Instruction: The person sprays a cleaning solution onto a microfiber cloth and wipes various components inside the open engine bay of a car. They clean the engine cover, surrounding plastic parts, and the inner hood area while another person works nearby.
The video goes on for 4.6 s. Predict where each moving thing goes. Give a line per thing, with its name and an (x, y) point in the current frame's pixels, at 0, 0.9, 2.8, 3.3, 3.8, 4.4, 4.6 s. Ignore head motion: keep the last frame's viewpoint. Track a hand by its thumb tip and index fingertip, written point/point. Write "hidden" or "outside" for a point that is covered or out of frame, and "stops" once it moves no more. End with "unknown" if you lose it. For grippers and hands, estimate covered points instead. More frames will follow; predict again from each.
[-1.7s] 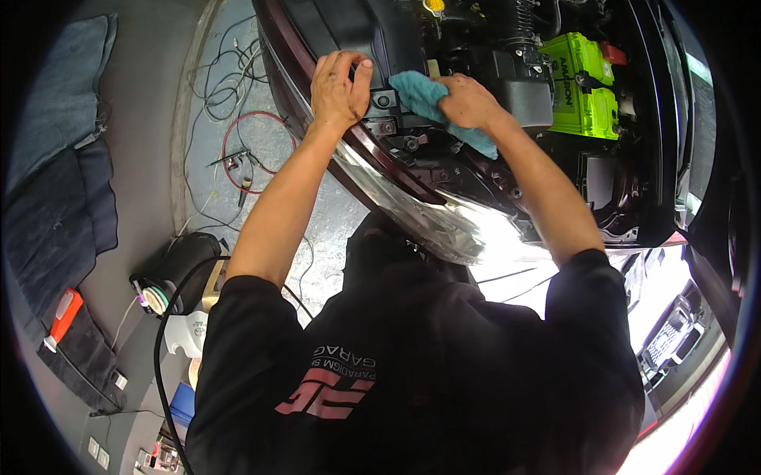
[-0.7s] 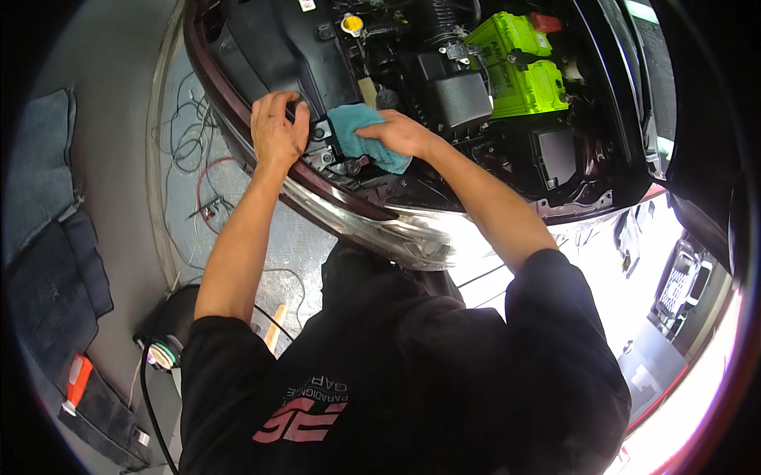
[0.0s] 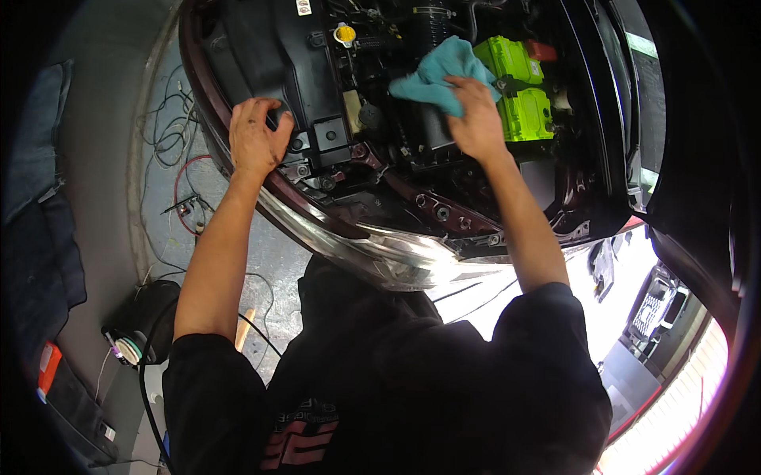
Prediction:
teal microfiber cloth: (445, 75) (431, 27) (500, 20) (529, 8) (518, 1) (404, 51) (386, 54)
left hand: (285, 113)/(275, 104) (282, 113)/(273, 105) (278, 117)/(271, 109) (280, 117)/(272, 108) (284, 115)/(275, 105) (292, 119)/(283, 109) (294, 125)/(287, 115)
right hand: (453, 107)/(451, 81) (427, 48)/(430, 24) outside outside outside (376, 30)/(382, 35) (375, 34)/(387, 33)

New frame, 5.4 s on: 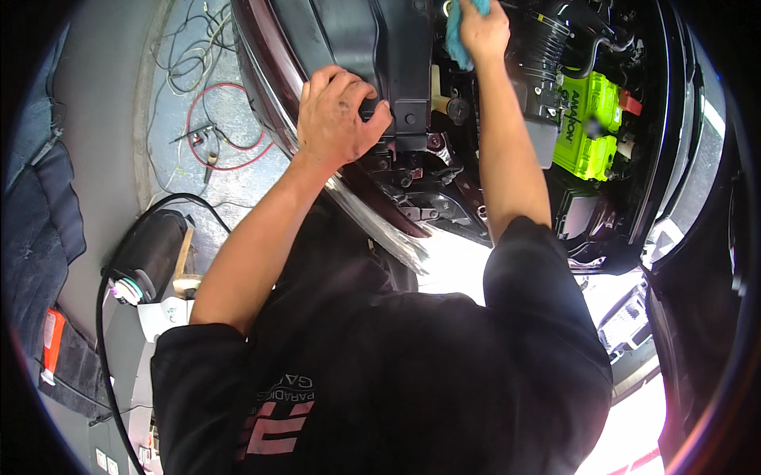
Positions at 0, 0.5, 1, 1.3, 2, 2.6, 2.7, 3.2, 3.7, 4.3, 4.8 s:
teal microfiber cloth: (461, 33) (438, 22) (530, 89) (474, 36) (476, 28) (522, 42) (496, 32) (333, 60) (367, 98) (477, 167) (576, 138)
left hand: (381, 105)/(373, 95) (377, 106)/(370, 97) (386, 93)/(378, 87) outside (405, 4)/outside (410, 4)/outside (410, 3)/outside (415, 7)/outside (426, 26)/(446, 0) (507, 147)/(504, 149) (538, 169)/(558, 161)
right hand: (469, 4)/(480, 1) (373, 2)/outside (555, 91)/(545, 78) (468, 21)/(478, 15) (469, 27)/(478, 22) (528, 64)/(530, 49) (460, 71)/(475, 41) (273, 96)/(285, 67) (322, 133)/(339, 111) (531, 204)/(516, 199) (536, 229)/(543, 227)

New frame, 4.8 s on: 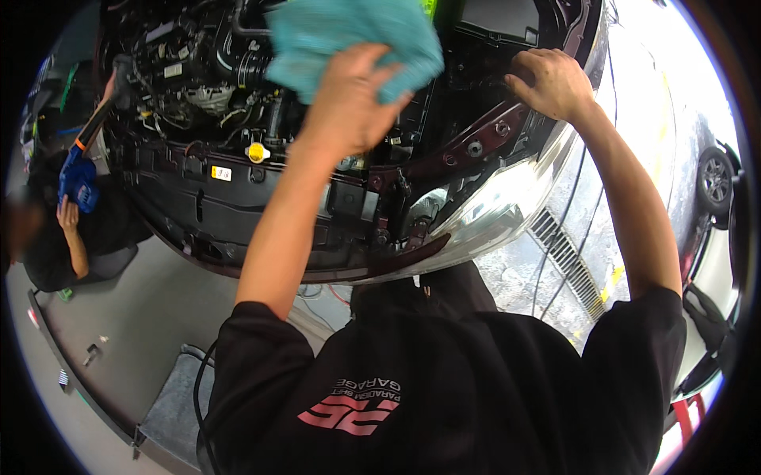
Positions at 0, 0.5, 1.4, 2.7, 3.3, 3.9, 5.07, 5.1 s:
teal microfiber cloth: (354, 42) (343, 23) (432, 67) (504, 72) (468, 75) (474, 76) (488, 132) (489, 134)
left hand: (399, 92)/(393, 60) (286, 5)/outside (438, 91)/(449, 78) (549, 79)/(552, 83) (474, 70)/(485, 82) (491, 89)/(491, 88) (475, 190)/(497, 161) (473, 188)/(494, 158)
right hand: (515, 77)/(522, 61) (521, 74)/(524, 60) (545, 67)/(544, 57) (536, 56)/(534, 50) (537, 65)/(538, 55) (533, 56)/(529, 44) (527, 55)/(523, 46) (526, 54)/(523, 46)

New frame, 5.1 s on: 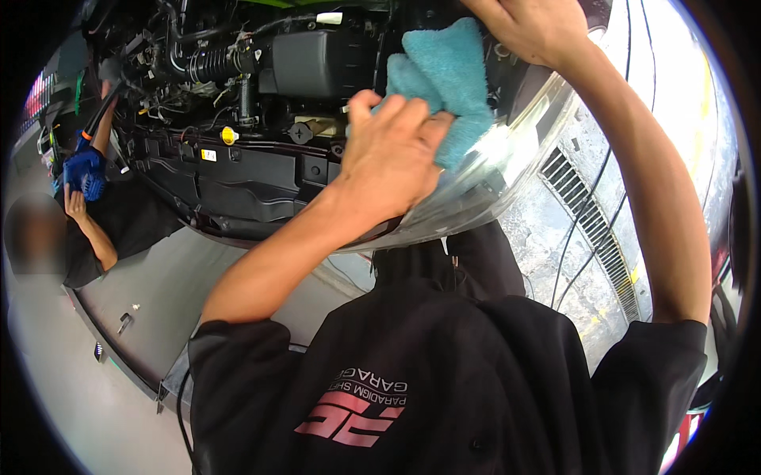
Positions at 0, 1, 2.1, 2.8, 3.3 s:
teal microfiber cloth: (440, 89) (421, 77) outside outside outside
left hand: (424, 157)/(448, 119) (458, 123)/(465, 110) outside outside outside
right hand: outside outside (452, 1)/outside (467, 2)/outside outside

